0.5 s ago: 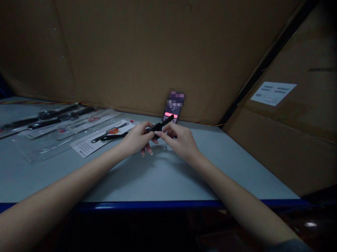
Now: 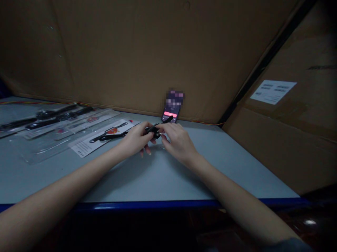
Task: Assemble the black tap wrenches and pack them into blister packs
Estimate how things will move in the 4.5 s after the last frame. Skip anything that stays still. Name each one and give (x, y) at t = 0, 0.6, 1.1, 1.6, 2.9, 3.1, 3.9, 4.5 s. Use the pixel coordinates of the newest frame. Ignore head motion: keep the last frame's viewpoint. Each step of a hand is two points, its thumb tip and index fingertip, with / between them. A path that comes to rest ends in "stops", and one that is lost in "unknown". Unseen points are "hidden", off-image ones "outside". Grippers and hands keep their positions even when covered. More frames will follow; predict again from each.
black tap wrench body: (153, 130) (155, 128) (153, 131) (154, 130) (153, 137) (154, 133) (155, 131) (155, 131)
small black U-shaped clamp piece: (157, 135) (156, 136) (156, 138) (156, 138) (157, 142) (158, 139) stops
left hand: (156, 135)/(156, 132) (157, 134)/(157, 132) (157, 135)/(156, 134) (157, 136)/(156, 134) (156, 140)/(157, 140) (158, 137)/(158, 136) stops
right hand: (163, 136)/(156, 132) (159, 134)/(161, 132) (163, 138)/(152, 135) (161, 136)/(157, 137) (163, 137)/(158, 136) (164, 134)/(157, 130) (163, 136)/(160, 135) (160, 137)/(160, 137)

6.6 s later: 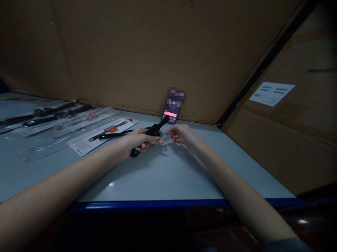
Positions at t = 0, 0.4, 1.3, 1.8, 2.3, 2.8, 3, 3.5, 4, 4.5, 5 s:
small black U-shaped clamp piece: (157, 134) (160, 135) (172, 129) (167, 136) (163, 140) (167, 138) hidden hidden hidden (170, 137) (164, 140)
left hand: (162, 140)/(160, 140) (163, 137)/(165, 139) (156, 131)/(158, 134) (157, 132)/(156, 131) (156, 132)/(154, 131) (155, 132)/(153, 130) (156, 126)/(157, 130) (158, 129)/(161, 134) (158, 134)/(160, 134) (157, 136)/(159, 135) (159, 139)/(161, 139)
right hand: (168, 128)/(167, 134) (161, 134)/(165, 140) (172, 127)/(175, 129) (162, 128)/(164, 138) (159, 135)/(157, 139) (161, 128)/(159, 136) (159, 132)/(164, 138) (160, 131)/(163, 138) (161, 130)/(165, 136) (164, 132)/(162, 129) (158, 131)/(167, 131)

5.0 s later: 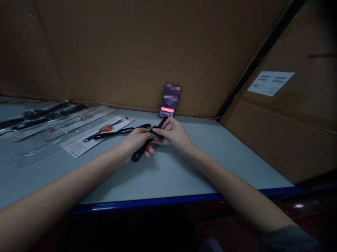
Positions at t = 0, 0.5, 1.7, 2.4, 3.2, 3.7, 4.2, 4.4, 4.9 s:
left hand: (156, 137)/(158, 136) (152, 132)/(158, 137) (153, 134)/(157, 134) (157, 138)/(157, 135) (157, 139)/(158, 137) (155, 139)/(158, 137) (159, 142)/(159, 138) stops
right hand: (155, 129)/(164, 128) (158, 128)/(162, 125) (164, 131)/(162, 123) (161, 131)/(161, 126) (159, 134)/(155, 136) (162, 135)/(153, 135) (158, 136)/(160, 137) (156, 135)/(155, 134) (156, 134)/(158, 133)

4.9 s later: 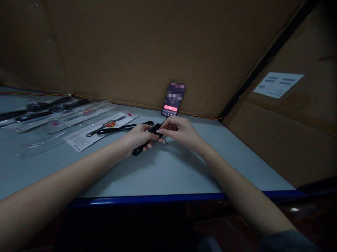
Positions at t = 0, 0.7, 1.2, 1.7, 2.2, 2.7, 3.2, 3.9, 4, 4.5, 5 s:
black tap wrench body: (155, 129) (155, 129) (154, 128) (155, 129) (155, 128) (149, 138) (146, 139) (152, 129) (152, 128) (154, 117) (158, 122)
small black U-shaped clamp piece: (160, 135) (159, 134) (159, 133) (159, 135) hidden hidden hidden (154, 135) (155, 134) (158, 122) (161, 125)
left hand: (161, 138)/(162, 135) (161, 138)/(161, 136) (160, 138)/(161, 133) (160, 139)/(161, 136) (160, 139)/(161, 135) (153, 151)/(157, 147) (150, 152)/(153, 148) (155, 141)/(157, 136) (156, 140)/(157, 134) (159, 128)/(159, 127) (158, 128)/(161, 127)
right hand: (159, 131)/(162, 131) (158, 133)/(164, 133) (163, 133)/(161, 126) (158, 130)/(163, 134) (158, 132)/(162, 136) (155, 146)/(158, 147) (153, 145)/(157, 147) (157, 132)/(156, 136) (157, 131)/(156, 135) (168, 110)/(165, 120) (165, 118)/(164, 117)

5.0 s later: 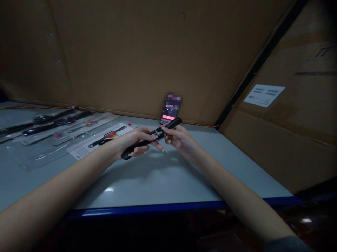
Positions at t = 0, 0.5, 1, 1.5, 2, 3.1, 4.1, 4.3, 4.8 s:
black tap wrench body: (157, 133) (157, 136) (155, 135) (156, 135) (156, 131) (150, 148) (149, 144) (149, 143) (150, 135)
small black U-shaped clamp piece: (160, 136) (158, 137) (156, 138) hidden hidden (151, 156) (152, 152) (151, 150) (151, 144)
left hand: (157, 138)/(160, 137) (154, 137)/(160, 144) (152, 140)/(164, 145) (153, 138)/(162, 143) (157, 138)/(153, 140) (150, 153)/(149, 157) (153, 148)/(147, 156) (152, 147)/(147, 154) (151, 140)/(146, 147)
right hand: (164, 129)/(163, 128) (164, 129)/(163, 131) (162, 130)/(163, 132) (162, 128)/(163, 132) (158, 138)/(166, 141) (158, 153)/(157, 155) (155, 149)/(159, 152) (156, 147)/(156, 150) (154, 139)/(156, 145)

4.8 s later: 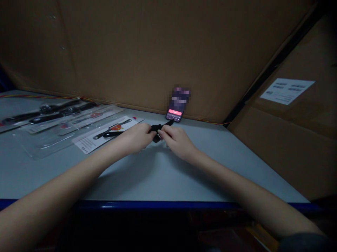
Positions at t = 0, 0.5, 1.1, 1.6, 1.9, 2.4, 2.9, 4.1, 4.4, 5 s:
black tap wrench body: (156, 129) (157, 122) (158, 126) (153, 140) (155, 138) (157, 134) (159, 133) (160, 131) (159, 134) (157, 134)
small black U-shaped clamp piece: (157, 138) (158, 133) (158, 136) (154, 149) (157, 144) (159, 141) stops
left hand: (157, 134)/(151, 141) (156, 127)/(152, 135) (157, 132)/(153, 140) (153, 145)/(149, 151) (154, 141)/(150, 148) (157, 139)/(152, 145) (159, 139)/(154, 143) (162, 142)/(154, 143) (162, 143)/(155, 146) (161, 143)/(156, 144)
right hand: (161, 133)/(162, 140) (159, 130)/(166, 134) (160, 135)/(164, 136) (159, 146)/(158, 146) (165, 140)/(160, 140) (160, 149)/(160, 131) (162, 146)/(163, 130) (162, 138)/(171, 143) (163, 141)/(166, 143) (173, 139)/(161, 140)

